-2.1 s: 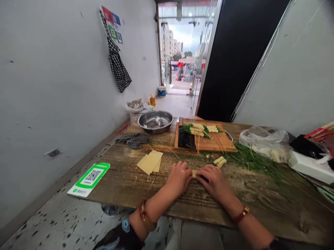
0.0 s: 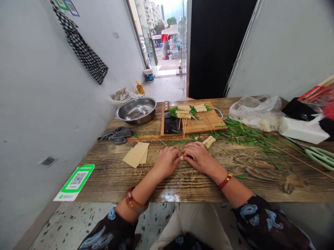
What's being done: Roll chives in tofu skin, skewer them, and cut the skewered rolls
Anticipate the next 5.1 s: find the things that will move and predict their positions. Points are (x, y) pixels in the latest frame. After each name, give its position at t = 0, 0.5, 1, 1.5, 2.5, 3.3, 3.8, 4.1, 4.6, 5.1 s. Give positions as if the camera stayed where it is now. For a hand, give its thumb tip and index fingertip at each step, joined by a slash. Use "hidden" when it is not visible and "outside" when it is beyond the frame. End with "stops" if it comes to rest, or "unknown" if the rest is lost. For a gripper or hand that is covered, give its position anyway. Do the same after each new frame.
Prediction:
tofu skin chive roll: (182, 157) (182, 157) (178, 160) (183, 152) (184, 150) (183, 147) stops
skewer of tofu skin chive rolls: (209, 142) (209, 142) (209, 142) (209, 142) (209, 142) (209, 144) (198, 166) (194, 163) stops
left hand: (180, 159)/(179, 159) (180, 161)/(180, 160) (172, 150)/(173, 151) (189, 148)/(187, 151) (187, 152)/(188, 149) (184, 149)/(184, 148) stops
right hand: (184, 158)/(185, 159) (184, 160)/(182, 156) (184, 160)/(182, 160) (191, 153)/(184, 152) (190, 149)/(188, 147) (217, 149)/(215, 149) (207, 174)/(203, 171) (202, 171)/(197, 168) stops

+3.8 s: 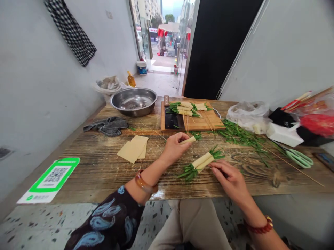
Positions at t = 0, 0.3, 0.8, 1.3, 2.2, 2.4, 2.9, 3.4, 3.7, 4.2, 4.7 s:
right hand: (214, 169)/(208, 167) (208, 167)/(202, 164) stops

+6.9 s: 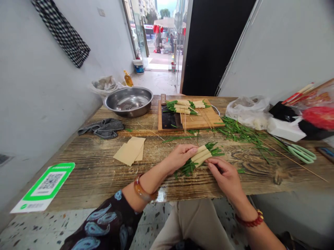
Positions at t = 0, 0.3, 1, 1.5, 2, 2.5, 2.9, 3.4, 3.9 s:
tofu skin chive roll: (198, 151) (199, 151) (195, 143) (190, 141) (209, 138) (211, 136) stops
skewer of tofu skin chive rolls: (201, 156) (202, 157) (198, 148) (194, 146) (212, 141) (214, 139) stops
tofu skin sheet: (128, 151) (128, 151) (128, 151) (128, 151) (128, 151) (128, 151) (129, 152) (116, 150) (165, 168)
left hand: (200, 150)/(204, 155) (201, 153)/(204, 155) (192, 147)/(195, 149) (186, 146)/(189, 146) (186, 145)/(188, 144) (176, 146)/(178, 147) (126, 162)/(123, 160) (113, 156)/(114, 159) (161, 167)/(167, 165)
right hand: (209, 164)/(205, 163) (208, 165)/(204, 164) (205, 157)/(201, 156) (201, 153)/(198, 153) (222, 147)/(218, 145) (207, 174)/(202, 168) (210, 172)/(204, 168) stops

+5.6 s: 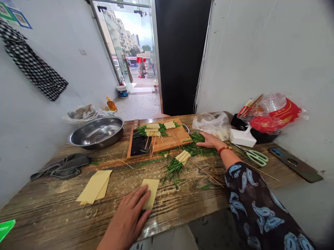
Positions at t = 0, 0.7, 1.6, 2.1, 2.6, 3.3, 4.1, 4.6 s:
tofu skin sheet: (148, 194) (148, 193) (149, 193) (149, 193) (148, 195) (140, 208) (145, 197) (146, 199)
bunch of green chives: (199, 139) (201, 146) (215, 152) (221, 136) (203, 139) (133, 204) (144, 208) (146, 205)
left hand: (149, 211)/(152, 193) (149, 210)/(152, 193) (149, 209)/(151, 194) (149, 209)/(151, 193) (148, 210)/(151, 196) (121, 204)/(125, 192) (140, 210)/(143, 208) (139, 211)/(141, 208)
right hand: (197, 144)/(197, 136) (204, 146)/(199, 143) (213, 158)/(215, 151) (224, 141)/(222, 141) (203, 143)/(205, 148) (146, 199)/(145, 200) (146, 214)/(143, 203) (150, 210)/(149, 202)

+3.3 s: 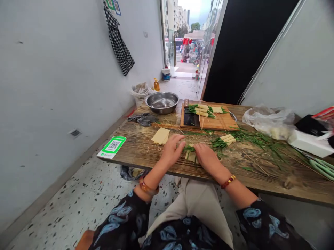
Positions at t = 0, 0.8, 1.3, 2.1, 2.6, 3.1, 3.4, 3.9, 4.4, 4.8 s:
tofu skin sheet: (190, 155) (195, 150) (196, 152) (194, 150) (196, 147) (195, 147) (195, 146) (195, 150) stops
bunch of green chives: (189, 149) (194, 156) (196, 154) (194, 157) (197, 153) (201, 155) (200, 154) (200, 156) (194, 155) (191, 155)
small pinch of green chives: hidden hidden hidden hidden hidden (277, 144) (263, 136) (267, 124) (195, 153) (192, 154)
left hand: (186, 144)/(187, 139) (191, 155)/(192, 155) (190, 156)/(192, 155) (192, 155)/(194, 154) (194, 153)/(192, 155) (193, 152)/(193, 154) (192, 152)/(193, 154) (193, 153)/(193, 157) (191, 156)/(192, 143) (184, 149)/(189, 144)
right hand: (196, 151)/(194, 152) (196, 159)/(194, 153) (199, 158)/(197, 154) (197, 159)/(195, 154) (199, 156)/(197, 152) (277, 140)/(272, 138) (264, 134)/(265, 133) (268, 127)/(266, 127) (198, 149)/(195, 151) (191, 162)/(191, 153)

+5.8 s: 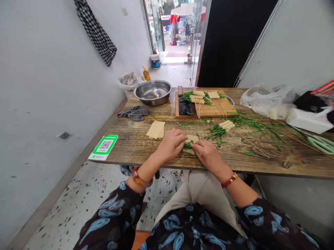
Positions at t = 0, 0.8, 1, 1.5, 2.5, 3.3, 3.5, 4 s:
bunch of green chives: (189, 146) (191, 144) (191, 144) (191, 143) (192, 144) (198, 146) (199, 146) (203, 147)
left hand: (185, 144)/(189, 142) (189, 150)/(189, 150) (189, 148)/(189, 150) (189, 146)/(189, 148) (189, 146)/(190, 149) (187, 146)/(191, 140) (192, 147)/(193, 145) (194, 143)/(192, 146)
right hand: (193, 148)/(190, 147) (193, 149)/(190, 148) (193, 150)/(190, 148) (196, 148)/(192, 148) (196, 148)/(193, 150) (194, 147)/(193, 148) (194, 147)/(193, 149) (257, 129)/(258, 126)

